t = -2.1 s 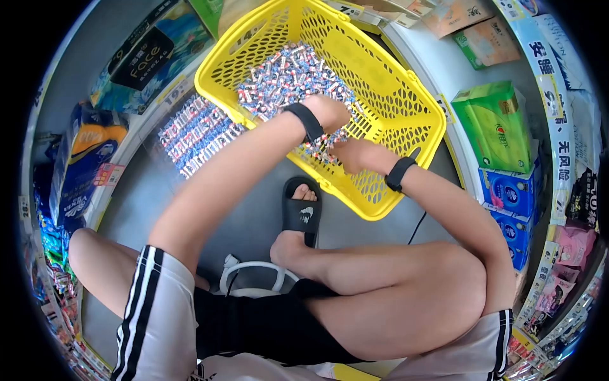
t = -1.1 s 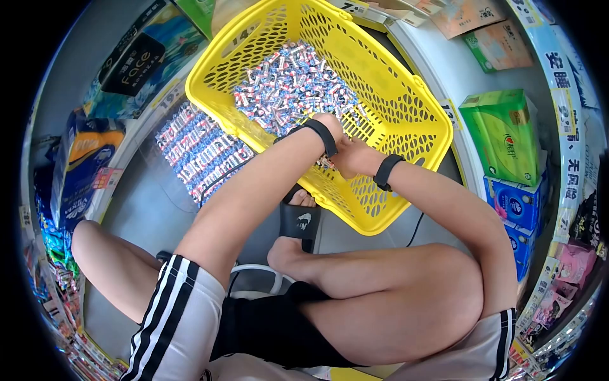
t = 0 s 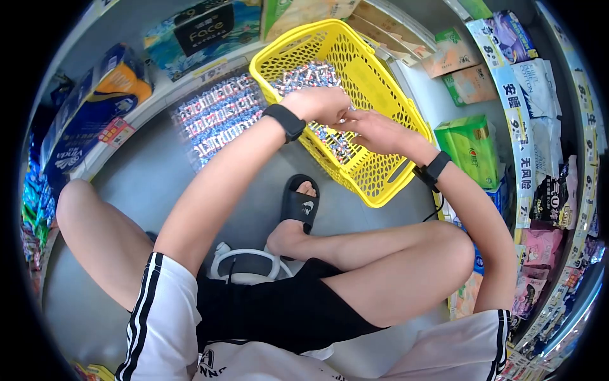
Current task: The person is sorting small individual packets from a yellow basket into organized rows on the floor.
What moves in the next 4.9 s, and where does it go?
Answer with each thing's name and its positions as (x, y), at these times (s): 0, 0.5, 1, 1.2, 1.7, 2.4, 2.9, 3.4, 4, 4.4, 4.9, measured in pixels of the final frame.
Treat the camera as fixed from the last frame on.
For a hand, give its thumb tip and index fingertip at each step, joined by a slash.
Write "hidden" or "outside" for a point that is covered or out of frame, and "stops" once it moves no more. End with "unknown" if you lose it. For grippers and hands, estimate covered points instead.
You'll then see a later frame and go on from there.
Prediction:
small wrapped candy packet: (346, 114) (260, 122) (218, 133) (217, 141) (217, 161) (215, 166) (214, 165) (211, 166) hidden hidden hidden
left hand: (328, 119)/(324, 117) (254, 118)/(255, 110) (210, 134)/(213, 127) (210, 142)/(211, 135) (208, 157)/(210, 154) (205, 156)/(205, 157) (207, 157)/(207, 158) (204, 159)/(206, 159) (247, 130)/(253, 124) (277, 85)/(282, 81) (277, 88)/(281, 88)
right hand: (357, 136)/(331, 126) (282, 126)/(267, 112) (224, 129)/(229, 126) (226, 139)/(230, 136) (221, 165)/(221, 164) (217, 166)/(220, 164) (211, 170)/(216, 167) (210, 169)/(217, 167) (271, 141)/(269, 137) (298, 101)/(297, 99) (323, 100)/(307, 89)

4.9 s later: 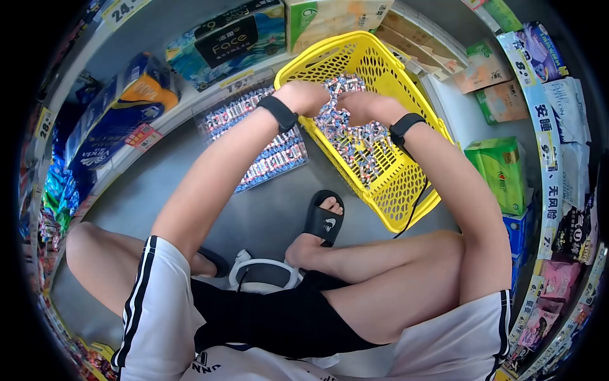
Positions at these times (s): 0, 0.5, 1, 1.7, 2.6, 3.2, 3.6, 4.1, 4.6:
small wrapped candy packet: hidden hidden hidden hidden (327, 96) (277, 120) (263, 134) (260, 149) (247, 164)
left hand: (306, 105)/(310, 105) (315, 100)/(311, 99) (320, 97)/(313, 96) (321, 101)/(316, 99) (313, 99)/(323, 93) (267, 118)/(270, 110) (251, 136)/(253, 127) (248, 149)/(254, 143) (240, 160)/(244, 148)
right hand: (353, 118)/(337, 106) (341, 120)/(318, 107) (334, 116)/(310, 106) (339, 121)/(314, 107) (342, 126)/(317, 110) (299, 129)/(286, 118) (269, 138)/(276, 135) (264, 149)/(268, 145) (246, 170)/(250, 161)

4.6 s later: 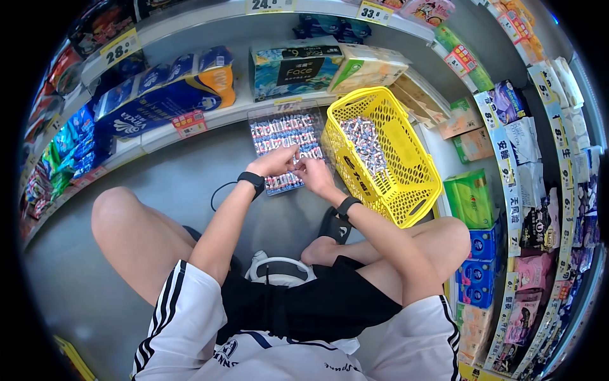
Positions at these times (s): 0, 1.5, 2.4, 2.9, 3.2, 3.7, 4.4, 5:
small wrapped candy packet: (296, 167) (277, 178) (277, 175) hidden hidden hidden hidden hidden
left hand: (290, 163)/(296, 154) (268, 187)/(265, 185) (270, 186)/(270, 185) (273, 183)/(272, 182) (293, 167)/(293, 168) (345, 138)/(349, 137) (360, 133)/(362, 135) (357, 138)/(351, 137)
right hand: (295, 171)/(298, 166) (279, 183)/(279, 174) (280, 181)/(283, 176) (282, 180)/(284, 176) (299, 176)/(299, 173) (352, 146)/(349, 143) (368, 150)/(356, 142) (361, 155)/(348, 145)

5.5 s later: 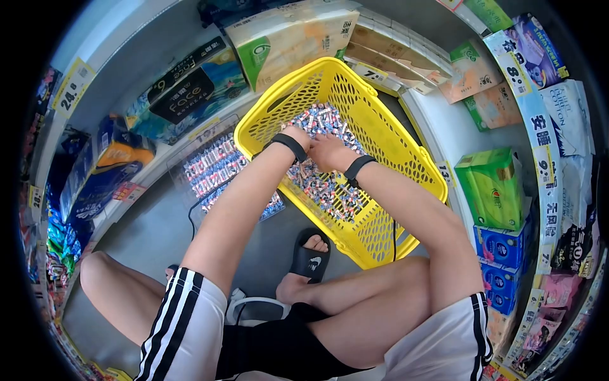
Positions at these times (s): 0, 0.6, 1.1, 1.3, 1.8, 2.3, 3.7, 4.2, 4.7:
small wrapped candy packet: hidden hidden (299, 149) (287, 152) (246, 185) (217, 207) (215, 209) (229, 221) (228, 223)
left hand: (306, 152)/(296, 146) (307, 148)/(302, 144) (293, 154)/(291, 146) (287, 157)/(284, 144) (240, 190)/(239, 179) (212, 216)/(202, 210) (217, 213)/(208, 215) (235, 242)/(231, 233) (234, 240)/(227, 226)
right hand: (321, 165)/(311, 152) (330, 159)/(313, 151) (306, 157)/(299, 155) (294, 163)/(290, 155) (253, 179)/(256, 172) (222, 196)/(230, 198) (221, 210)/(215, 203) (236, 214)/(228, 211) (237, 217)/(229, 212)

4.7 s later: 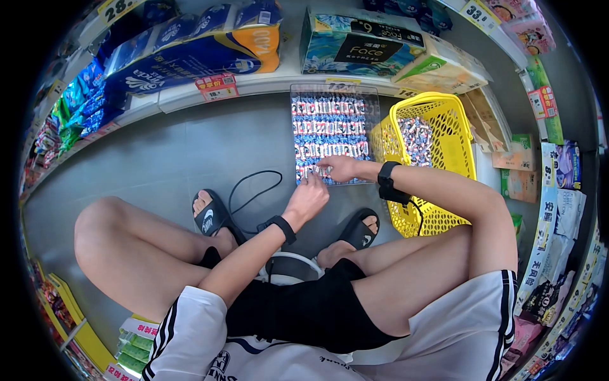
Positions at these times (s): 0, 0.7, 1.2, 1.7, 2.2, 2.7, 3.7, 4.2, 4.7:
left hand: (318, 191)/(317, 174) (316, 192)/(317, 180) (318, 190)/(315, 182) (322, 191)/(320, 179) (331, 188)/(326, 180) (330, 184)/(324, 178) (392, 176)/(388, 168) (433, 155)/(430, 152) (415, 156)/(415, 152)
right hand: (331, 171)/(317, 163) (329, 173)/(313, 166) (331, 174)/(313, 166) (332, 173)/(314, 163) (334, 170)/(324, 166) (342, 170)/(334, 158) (403, 155)/(398, 146) (422, 160)/(420, 156) (412, 175)/(403, 160)

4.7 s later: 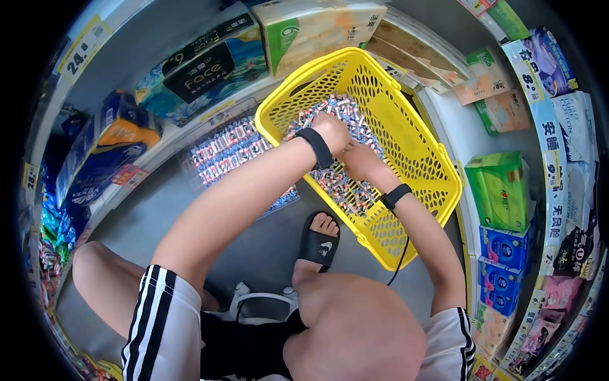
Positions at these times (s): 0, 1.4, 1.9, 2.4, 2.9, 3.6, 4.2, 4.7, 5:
small wrapped candy packet: hidden hidden (312, 141) (245, 170) (222, 193) (222, 187) (235, 195) (244, 201) (235, 192)
left hand: (330, 147)/(331, 143) (344, 149)/(345, 143) (297, 142)/(300, 138) (241, 176)/(233, 162) (214, 202)/(210, 186) (215, 192)/(220, 187) (235, 200)/(226, 193) (241, 203)/(232, 197) (236, 196)/(224, 187)
right hand: (350, 166)/(332, 153) (370, 163)/(350, 149) (334, 176)/(305, 151) (278, 176)/(266, 167) (221, 185)/(232, 185) (222, 184)/(234, 179) (240, 187)/(249, 183) (237, 191)/(252, 194) (244, 198)/(249, 187)

